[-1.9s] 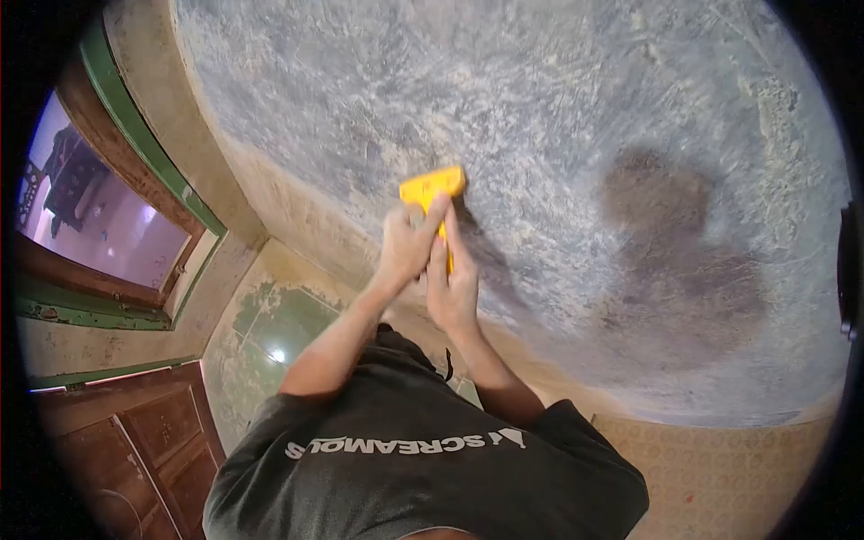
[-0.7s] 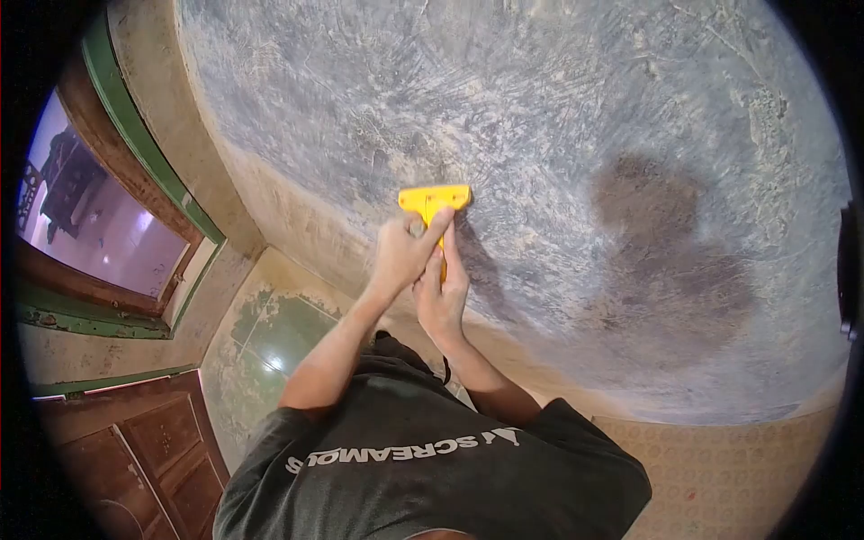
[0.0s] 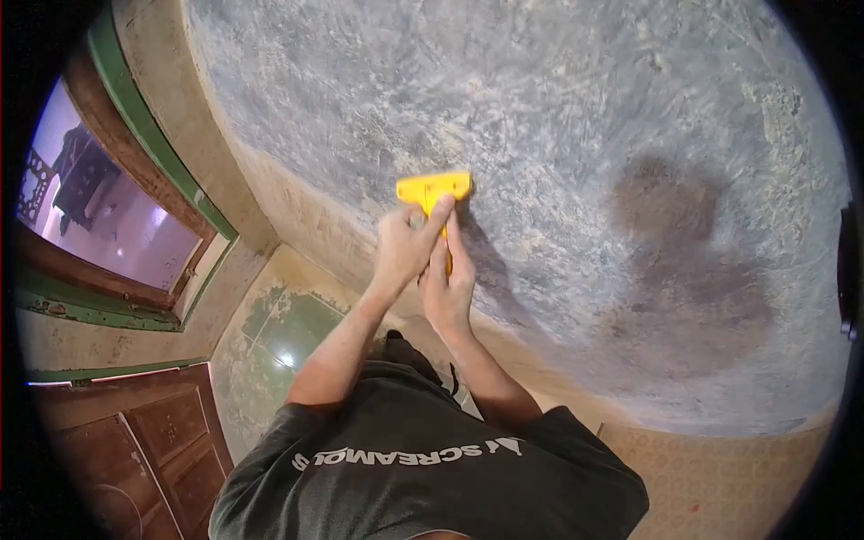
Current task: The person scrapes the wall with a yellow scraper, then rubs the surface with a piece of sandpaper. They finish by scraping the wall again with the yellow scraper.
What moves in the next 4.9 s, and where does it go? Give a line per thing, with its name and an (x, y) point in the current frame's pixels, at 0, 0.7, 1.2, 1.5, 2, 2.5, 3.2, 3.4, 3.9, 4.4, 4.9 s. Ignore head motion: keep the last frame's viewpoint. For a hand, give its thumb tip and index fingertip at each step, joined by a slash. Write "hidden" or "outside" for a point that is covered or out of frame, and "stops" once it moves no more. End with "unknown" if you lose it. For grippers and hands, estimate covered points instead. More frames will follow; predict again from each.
yellow scraper: (435, 194) (450, 185) (444, 238) (441, 283) (594, 337) (612, 342) (571, 340) (560, 345) (509, 315) (505, 282) (508, 273)
left hand: (447, 201)/(433, 225) (466, 194)/(442, 223) (454, 245)/(434, 258) (447, 290)/(434, 309) (477, 323)/(471, 338) (478, 354)/(470, 367) (477, 355)/(471, 369) (477, 354)/(473, 368) (505, 314)/(496, 337) (503, 274)/(499, 301) (510, 270)/(498, 301)
right hand: (440, 241)/(448, 211) (450, 241)/(459, 210) (442, 276)/(457, 248) (438, 311)/(434, 298) (569, 350)/(578, 331) (590, 359)/(581, 344) (564, 355)/(539, 357) (554, 362)/(528, 364) (519, 332)/(501, 351) (515, 294)/(496, 317) (520, 286)/(506, 309)

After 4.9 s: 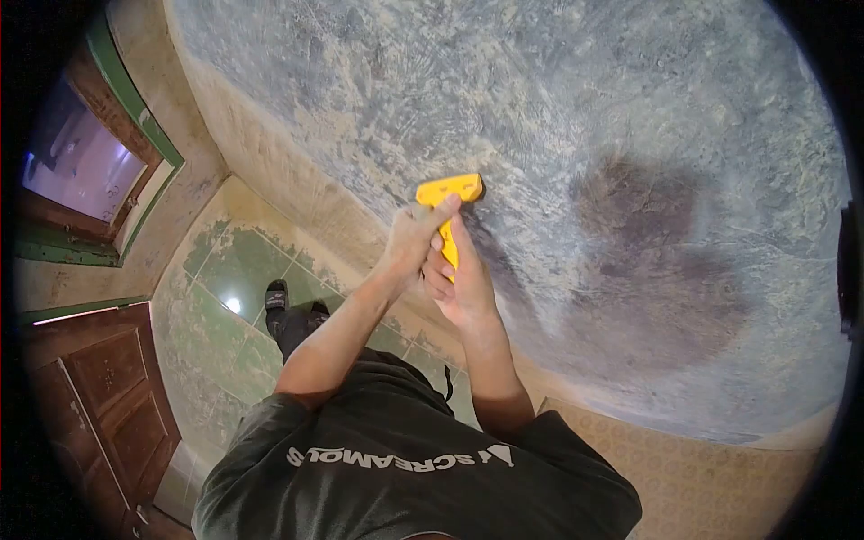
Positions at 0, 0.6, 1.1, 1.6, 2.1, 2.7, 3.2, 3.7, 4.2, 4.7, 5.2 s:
yellow scraper: (448, 200) (443, 201) (447, 193) (440, 182) (437, 189) (447, 173) (442, 182) (443, 178) (438, 188) (436, 199) (441, 172)
left hand: (452, 197)/(432, 234) (449, 198)/(428, 233) (452, 189)/(428, 224) (450, 184)/(425, 219) (446, 188)/(428, 218) (453, 183)/(428, 214) (452, 188)/(432, 210) (444, 180)/(425, 209) (450, 191)/(430, 215) (444, 203)/(435, 214) (446, 178)/(427, 203)
right hand: (461, 217)/(441, 245) (456, 220)/(434, 247) (463, 209)/(435, 239) (457, 202)/(427, 230) (451, 207)/(418, 235) (463, 200)/(429, 232) (459, 204)/(429, 237) (460, 199)/(428, 231) (455, 205)/(423, 236) (455, 221)/(421, 251) (456, 197)/(423, 229)

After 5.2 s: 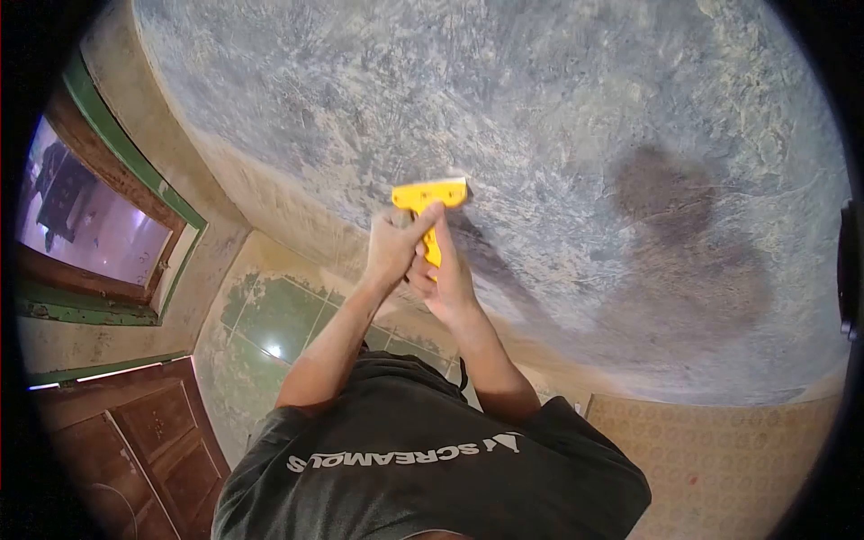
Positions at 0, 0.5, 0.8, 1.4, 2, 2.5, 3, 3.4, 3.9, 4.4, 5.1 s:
yellow scraper: (429, 202) (426, 198) (429, 189) (427, 207) (425, 177) (412, 198) (406, 189) (402, 226) (409, 243) (410, 235) (427, 242)
left hand: (434, 206)/(424, 230) (434, 207)/(418, 231) (438, 196)/(423, 219) (435, 213)/(423, 236) (432, 182)/(422, 208) (423, 199)/(414, 226) (408, 191)/(404, 224) (404, 219)/(404, 247) (409, 236)/(421, 262) (418, 235)/(432, 256) (427, 237)/(444, 259)
right hand: (446, 220)/(424, 252) (443, 216)/(416, 246) (449, 209)/(420, 240) (445, 226)/(418, 257) (445, 205)/(420, 238) (433, 208)/(411, 242) (423, 204)/(405, 235) (414, 232)/(400, 262) (422, 246)/(421, 268) (427, 240)/(423, 262) (439, 251)/(436, 273)

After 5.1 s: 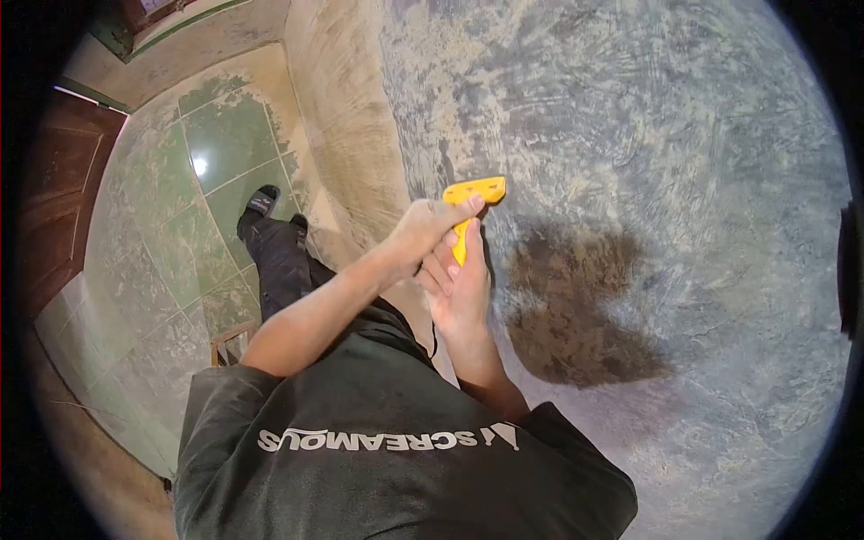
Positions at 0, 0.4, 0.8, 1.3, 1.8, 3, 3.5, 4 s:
yellow scraper: (471, 198) (472, 191) (471, 183) (471, 193) (468, 187) (468, 151) (454, 145) (457, 140)
left hand: (478, 195)/(465, 230) (476, 188)/(462, 230) (475, 174)/(451, 223) (473, 184)/(450, 230) (467, 182)/(440, 230) (476, 142)/(453, 193) (463, 134)/(424, 184) (470, 131)/(435, 177)
right hand: (477, 221)/(453, 239) (481, 214)/(457, 232) (470, 203)/(445, 222) (479, 211)/(448, 226) (468, 208)/(437, 224) (472, 177)/(445, 195) (455, 166)/(420, 181) (461, 157)/(430, 175)

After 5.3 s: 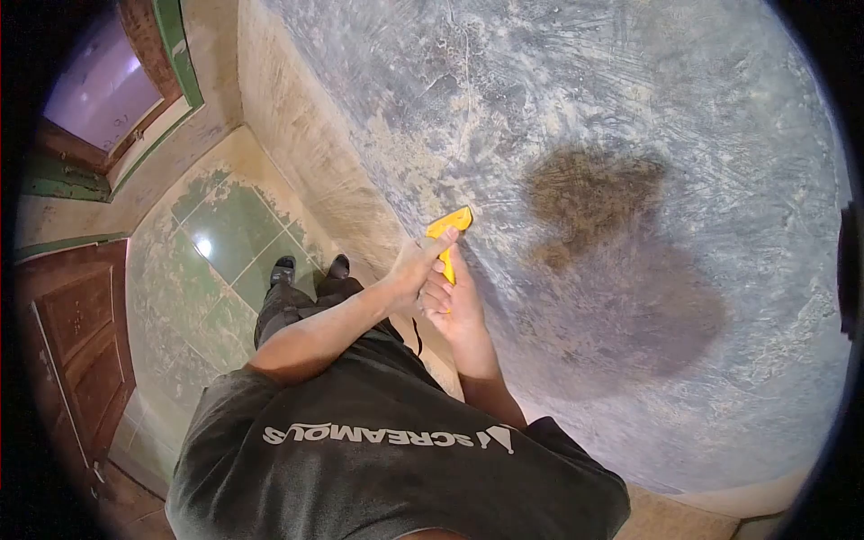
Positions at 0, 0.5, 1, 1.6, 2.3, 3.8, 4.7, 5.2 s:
yellow scraper: (450, 229) (454, 231) (434, 191) (447, 223) (445, 275) (459, 317) (434, 271) (431, 251)
folded sandpaper with tan backing: hidden hidden hidden hidden (413, 278) (466, 312) (555, 61) (548, 228)
crumpled dark sandpaper piece: hidden hidden hidden hidden hidden (440, 343) (415, 298) (417, 303)
left hand: (450, 229)/(441, 254) (458, 229)/(452, 261) (435, 192)/(436, 229) (451, 216)/(440, 253) (432, 275)/(424, 277) (464, 300)/(452, 290) (577, 189)/(576, 119) (541, 251)/(559, 210)
right hand: (457, 245)/(440, 268) (464, 249)/(447, 271) (447, 214)/(431, 234) (455, 240)/(442, 261) (399, 289)/(408, 294) (444, 339)/(454, 344) (423, 300)/(433, 303) (406, 277)/(415, 274)

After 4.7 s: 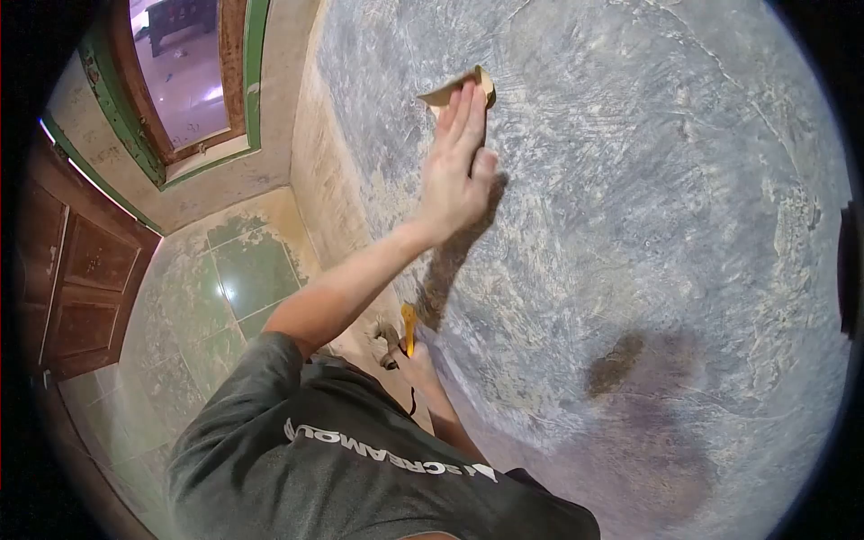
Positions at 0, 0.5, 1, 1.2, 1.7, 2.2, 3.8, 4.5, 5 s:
yellow scraper: (409, 321) (408, 300) (406, 347) (406, 318) (409, 348) (408, 308) (411, 353) (417, 383) (421, 376)
folded sandpaper with tan backing: (459, 90) (490, 250) (477, 269) (452, 83) (487, 204) (490, 263) (436, 87) (498, 360) (503, 352)
crumpled dark sandpaper piece: (386, 343) (387, 349) (389, 354) (384, 336) (391, 356) hidden (396, 381) hidden hidden
left hand: (496, 194)/(485, 133) (485, 274)/(499, 232) (466, 289)/(489, 260) (475, 158)/(475, 110) (479, 260)/(493, 207) (477, 272)/(492, 231) (458, 160)/(449, 106) (491, 379)/(500, 345) (492, 378)/(504, 345)
right hand: (393, 347)/(402, 352) (380, 318)/(390, 318) (386, 341)/(393, 341) (386, 338)/(394, 351) (391, 334)/(399, 348) (406, 339)/(411, 345) (397, 373)/(395, 382) (408, 398)/(403, 405) (412, 398)/(405, 405)

